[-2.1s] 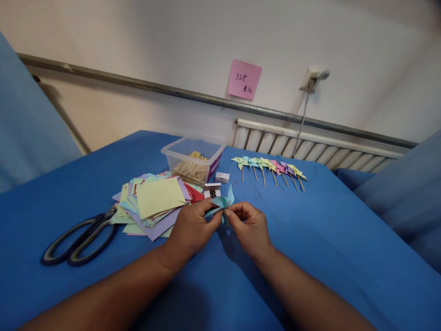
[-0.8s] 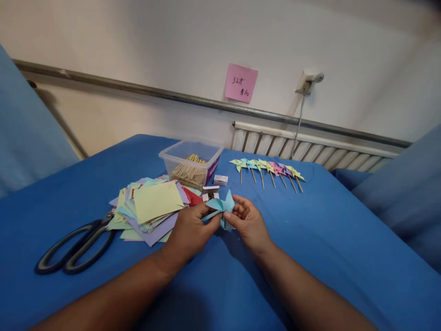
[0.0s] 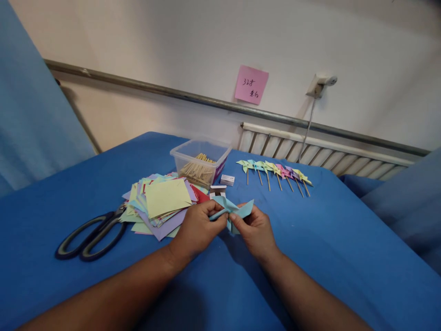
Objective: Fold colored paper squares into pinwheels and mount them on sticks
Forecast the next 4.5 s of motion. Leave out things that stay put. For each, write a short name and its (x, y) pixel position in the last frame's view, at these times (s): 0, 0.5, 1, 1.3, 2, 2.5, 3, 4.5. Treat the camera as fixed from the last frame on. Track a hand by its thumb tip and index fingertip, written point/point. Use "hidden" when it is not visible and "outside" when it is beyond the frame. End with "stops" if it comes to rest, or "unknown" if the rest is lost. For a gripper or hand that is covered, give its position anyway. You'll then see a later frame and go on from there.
light blue paper pinwheel: (230, 212) (231, 211) (231, 211) (231, 211) (232, 210) (232, 210) (231, 209) (223, 205)
left hand: (227, 216)/(223, 221) (229, 215)/(226, 214) (229, 215)/(229, 215) (230, 214)/(226, 214) (233, 214)/(229, 214) (233, 213)/(229, 214) (232, 212)/(227, 213) (227, 207)/(225, 212)

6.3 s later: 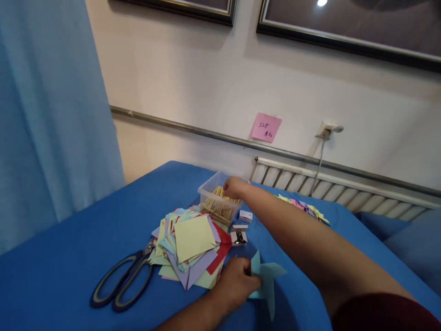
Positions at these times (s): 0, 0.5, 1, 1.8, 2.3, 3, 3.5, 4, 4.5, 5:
light blue paper pinwheel: (265, 279) (265, 280) (259, 261) (255, 246) (256, 247) (256, 247) (257, 247) (257, 247) (258, 248) (260, 250)
wooden stick: hidden hidden hidden (275, 284) (275, 289) (276, 292) (293, 272) (298, 308) (280, 311) (282, 307)
left hand: (261, 284)/(256, 285) (261, 287)/(264, 286) (258, 262)/(257, 265) (259, 247)/(255, 253) (261, 248)/(258, 255) (260, 248)/(257, 255) (261, 249)/(256, 252) (259, 250)/(255, 256) (261, 251)/(255, 261) unknown

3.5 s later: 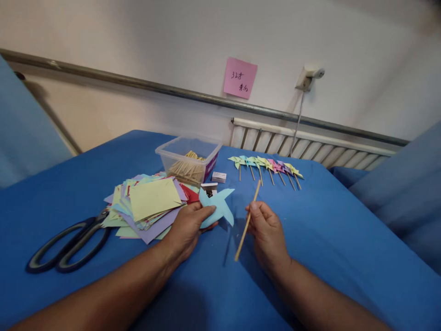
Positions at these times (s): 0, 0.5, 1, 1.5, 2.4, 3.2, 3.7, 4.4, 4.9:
wooden stick: (248, 221) (241, 249) (231, 254) stops
right hand: (250, 204)/(245, 213) (226, 241)/(215, 240) (219, 229)/(218, 229) (226, 219)/(222, 228) (221, 223)/(226, 228) (219, 225)/(226, 229) (218, 226)/(226, 230) (226, 220)/(224, 230) (225, 222)/(225, 231)

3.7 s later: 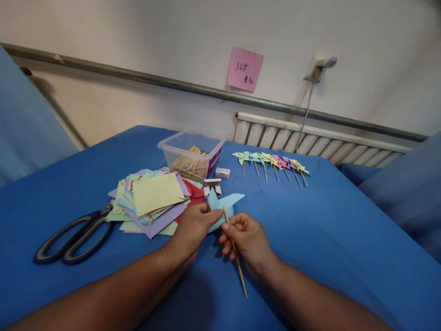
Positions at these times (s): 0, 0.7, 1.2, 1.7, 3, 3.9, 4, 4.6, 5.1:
right hand: (220, 222)/(229, 226) (229, 216)/(227, 226) (228, 219)/(228, 227) (225, 220)/(229, 228) stops

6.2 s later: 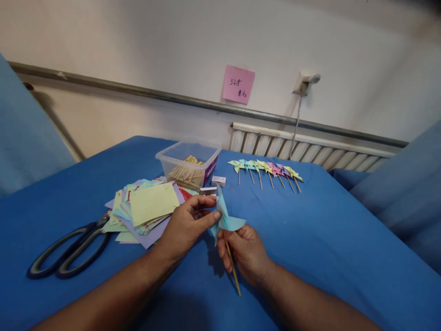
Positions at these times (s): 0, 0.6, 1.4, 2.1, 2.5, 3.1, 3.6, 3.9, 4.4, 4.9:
light blue paper pinwheel: (223, 220) (221, 216) (219, 218) (221, 221) (221, 222) (208, 206) (204, 202) (203, 198) (203, 197) (211, 192)
wooden stick: (230, 257) (230, 258) (216, 271) (219, 277) (222, 276) (214, 252) (211, 246) (209, 241) (208, 239) (214, 232)
left hand: (223, 213)/(216, 204) (221, 213)/(217, 206) (220, 216)/(221, 217) (224, 219)/(230, 219) (224, 221)/(228, 219) (211, 205)/(209, 206) (208, 202)/(206, 201) (207, 201)/(204, 197) (206, 198)/(204, 199) (208, 198)/(209, 198)
right hand: (224, 226)/(218, 238) (223, 225)/(221, 239) (220, 230)/(226, 223) (222, 228)/(228, 224) (222, 228)/(228, 226) (206, 249)/(214, 253) (204, 250)/(212, 249) (201, 254)/(209, 251) (197, 253)/(210, 252) (204, 246)/(215, 250)

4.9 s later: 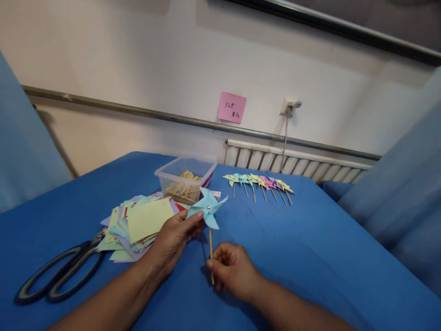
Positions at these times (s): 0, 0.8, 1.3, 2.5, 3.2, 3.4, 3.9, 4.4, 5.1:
light blue paper pinwheel: (209, 208) (227, 179) stops
wooden stick: (211, 246) (229, 191) stops
pale yellow paper square: (150, 219) (150, 219) (150, 219) (150, 219) (161, 217) (161, 216) (146, 199) (210, 231) (213, 232)
left hand: (205, 213)/(207, 213) (212, 227)/(211, 225) (215, 231)/(212, 228) (217, 253)/(218, 255) (163, 233)/(163, 221) (166, 229)/(161, 218) (151, 199)/(153, 198) (208, 221)/(202, 222) (210, 224)/(207, 229)
right hand: (202, 261)/(212, 266) (230, 194)/(230, 200) (226, 199)/(229, 200) (221, 236)/(217, 234) (214, 254)/(208, 253) (213, 256)/(206, 255) (214, 257)/(205, 256) (218, 234)/(211, 229) (219, 231)/(212, 231)

